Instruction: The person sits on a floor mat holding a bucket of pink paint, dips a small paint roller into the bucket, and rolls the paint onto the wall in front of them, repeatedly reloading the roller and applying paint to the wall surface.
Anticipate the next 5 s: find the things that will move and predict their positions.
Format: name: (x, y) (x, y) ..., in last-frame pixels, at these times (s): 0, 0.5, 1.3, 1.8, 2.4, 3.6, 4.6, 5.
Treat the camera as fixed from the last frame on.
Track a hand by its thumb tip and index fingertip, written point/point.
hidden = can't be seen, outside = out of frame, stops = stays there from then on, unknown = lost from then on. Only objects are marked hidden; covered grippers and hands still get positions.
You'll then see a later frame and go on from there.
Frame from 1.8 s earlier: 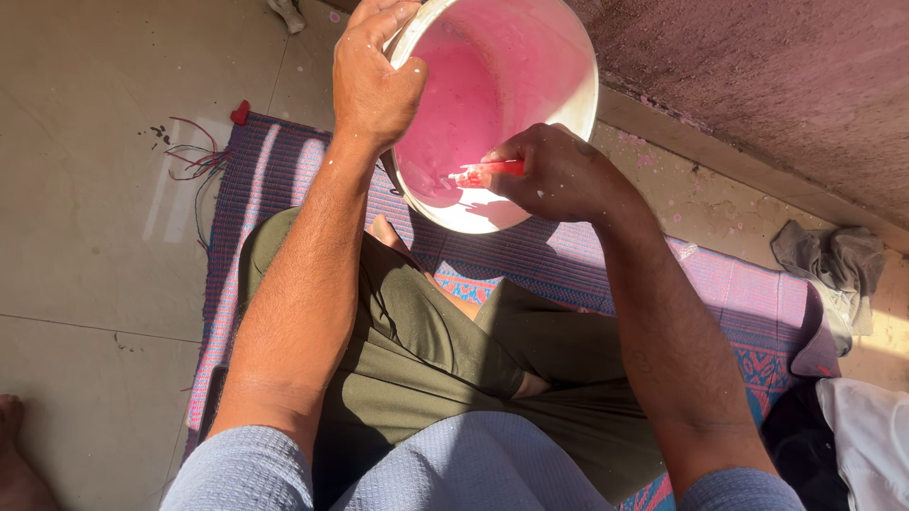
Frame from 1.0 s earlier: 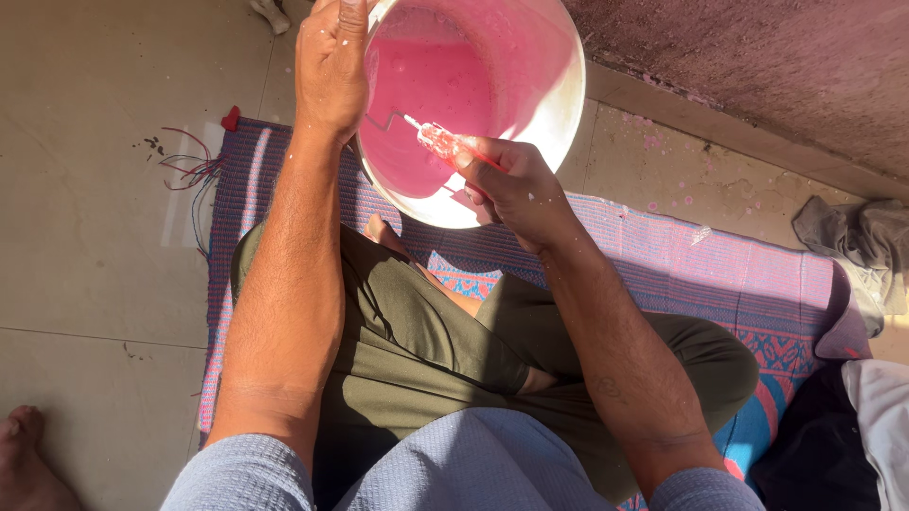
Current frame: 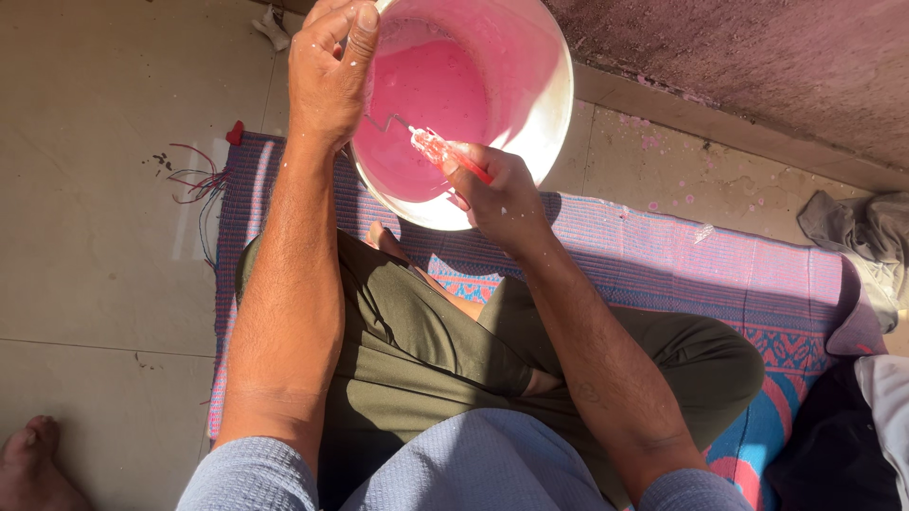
white paint bucket: (454, 102) (449, 91) (449, 89) (455, 97) (446, 85) (441, 85) (424, 63) (410, 52)
small paint roller with red handle: (425, 141) (499, 145) (433, 129) (410, 99) (519, 162) (523, 167) (554, 106) (533, 112)
left hand: (372, 18)/(384, 17) (373, 16)/(369, 4) (338, 1)/(370, 18) (360, 15)/(371, 16) (365, 8)/(361, 3) (361, 14)/(355, 5) (335, 0)/(336, 4) outside/(317, 0)
right hand: (446, 162)/(436, 164) (514, 192)/(526, 146) (458, 168)/(466, 128) (415, 124)/(420, 90) (527, 200)/(549, 173) (531, 209)/(552, 185) (551, 160)/(565, 143) (534, 166)/(557, 134)

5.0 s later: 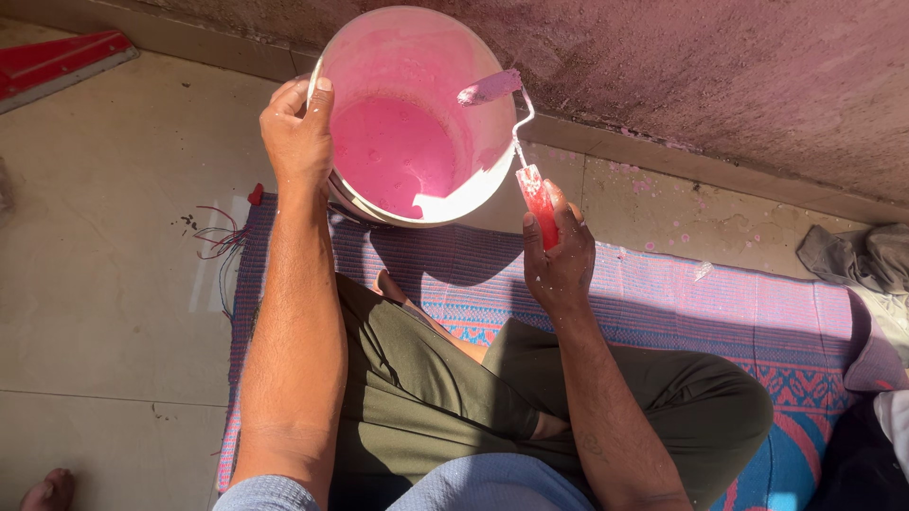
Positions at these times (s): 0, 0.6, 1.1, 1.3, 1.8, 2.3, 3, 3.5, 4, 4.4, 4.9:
white paint bucket: (412, 119) (388, 113) (389, 118) (388, 121) (390, 121) (387, 122) (374, 121) (381, 122) (381, 120) (375, 119) (367, 118)
small paint roller with red handle: (524, 166) (509, 138) outside hidden hidden hidden (756, 2) (667, 38) (600, 65) (558, 82) (565, 145)
left hand: (327, 81)/(330, 81) (296, 78)/(313, 105) (310, 86)/(303, 92) (317, 90)/(271, 80) (320, 93)/(274, 80) (318, 91)/(272, 78) (308, 93)/(262, 82) (314, 94)/(270, 82) (314, 94)/(270, 82) (304, 96)/(259, 83) (297, 95)/(253, 76)
right hand: (528, 214)/(548, 185) (514, 186)/(537, 154) outside outside unknown

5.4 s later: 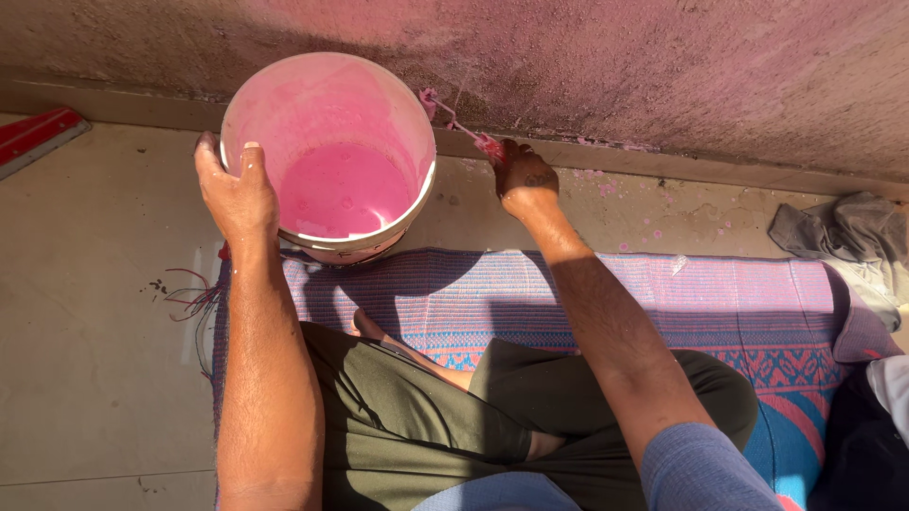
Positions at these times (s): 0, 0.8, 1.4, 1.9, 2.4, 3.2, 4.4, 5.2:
white paint bucket: (328, 158) (327, 157) (330, 156) (331, 155) (335, 155) (308, 155) (289, 153) (283, 153)
small paint roller with red handle: (476, 136) (504, 137) (531, 124) (595, 120) (451, 81) (600, 166) (637, 172) (600, 173)
left hand: (252, 146)/(204, 132) (251, 144)/(205, 131) (253, 141)/(204, 127) (257, 141)/(209, 129) (258, 142)/(206, 133) (241, 147)/(190, 135) (216, 154)/(176, 132) (211, 159)/(189, 136)
right hand: (496, 161)/(508, 146) (522, 159)/(534, 148) (551, 145)/(565, 130) (610, 147)/(625, 151) (475, 104)/(487, 81) (605, 196)/(609, 200) (647, 207)/(654, 202) (609, 201)/(622, 185)

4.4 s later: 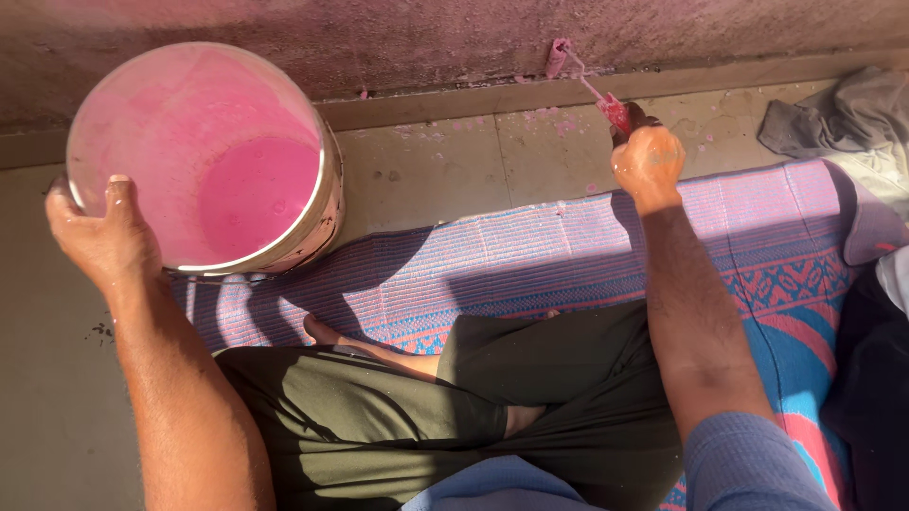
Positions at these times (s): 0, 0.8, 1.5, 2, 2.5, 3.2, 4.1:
white paint bucket: (206, 159) (197, 162) (197, 170) (200, 174) (196, 174) (196, 173) (229, 161)
small paint roller with red handle: (601, 98) (557, 109) (722, 55) (723, 31) (668, 45) (681, 46) outside
left hand: (120, 180)/(71, 165) (113, 187)/(83, 167) (101, 193)/(99, 184) (94, 187)/(110, 176) (93, 188)/(105, 175) (104, 196)/(101, 201) (165, 160)/(115, 158)
right hand: (617, 135)/(625, 128) (572, 138)/(584, 117) (702, 90)/(702, 106) (721, 67)/(698, 75) (670, 74)/(645, 78) (680, 63)/(640, 94) outside

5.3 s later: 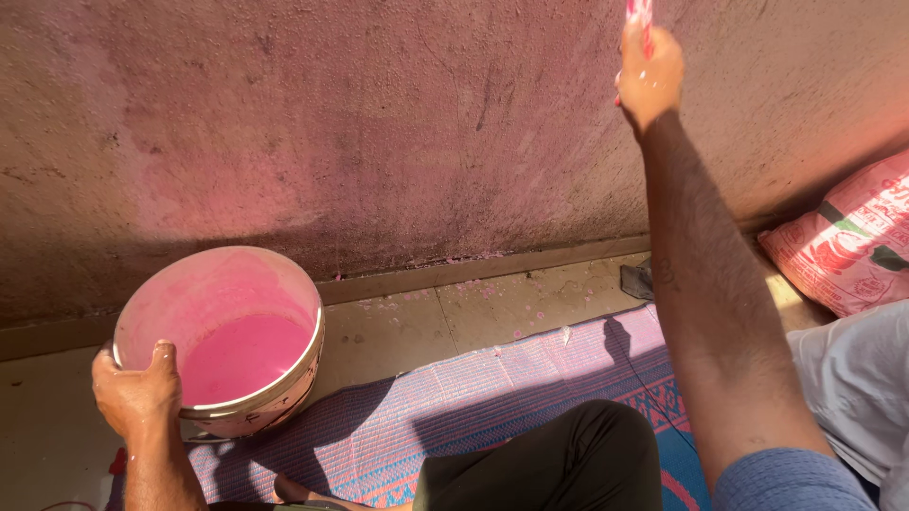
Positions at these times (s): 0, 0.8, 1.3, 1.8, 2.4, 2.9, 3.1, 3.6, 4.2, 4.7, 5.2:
white paint bucket: (219, 342) (223, 341) (224, 339) (251, 328) (311, 349) (314, 352) (316, 348) (320, 343) (329, 344) stops
small paint roller with red handle: (639, 11) (615, 42) (432, 219) (485, 300) (471, 305) (468, 307) (464, 309) (352, 342) (338, 382) (337, 385) (347, 367)
left hand: (167, 342)/(114, 347) (171, 343)/(114, 350) (172, 340)/(114, 343) (193, 340)/(145, 333) (256, 346)/(217, 308) (256, 348)/(222, 309) (257, 344)/(225, 305) (237, 319)/(239, 298) (259, 316)/(259, 294) (258, 316)/(260, 294) unknown
right hand: (629, 36)/(622, 59) (626, 8)/(606, 27) (425, 239)/(433, 244) (482, 324)/(490, 321) (470, 330)/(476, 324) (470, 334)/(474, 326) (475, 340)/(470, 325) (375, 354)/(380, 328) (343, 393)/(346, 385) (351, 386)/(344, 367) (365, 365)/(363, 344)

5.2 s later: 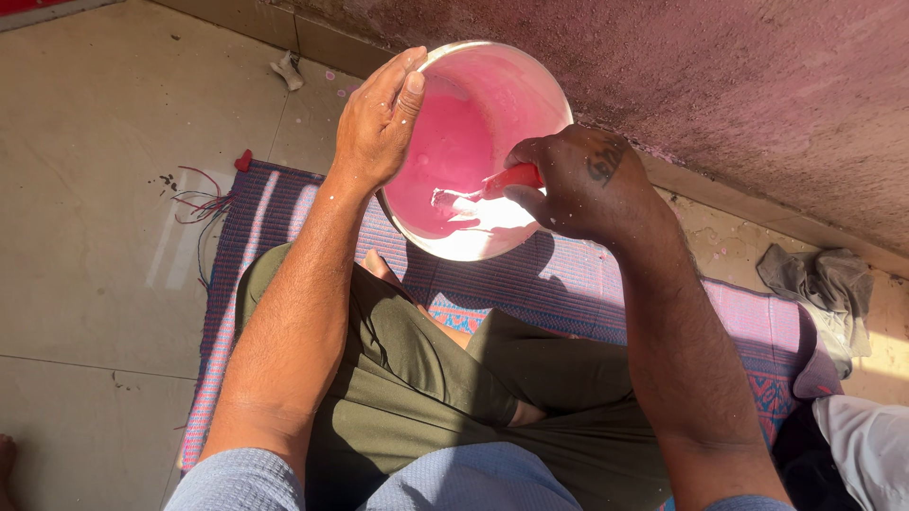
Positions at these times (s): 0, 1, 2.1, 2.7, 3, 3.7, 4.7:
white paint bucket: (473, 155) (469, 150) (457, 132) (454, 127) (454, 126) (434, 117) (396, 97)
small paint roller with red handle: (489, 189) (492, 225) (442, 141) (426, 117) (461, 136) (661, 13) hidden
right hand: (508, 196)/(514, 174) (524, 228)/(516, 218) (485, 176)/(467, 178) (457, 135)/(446, 136) (503, 169)/(481, 173) (634, 124)/(622, 86) unknown

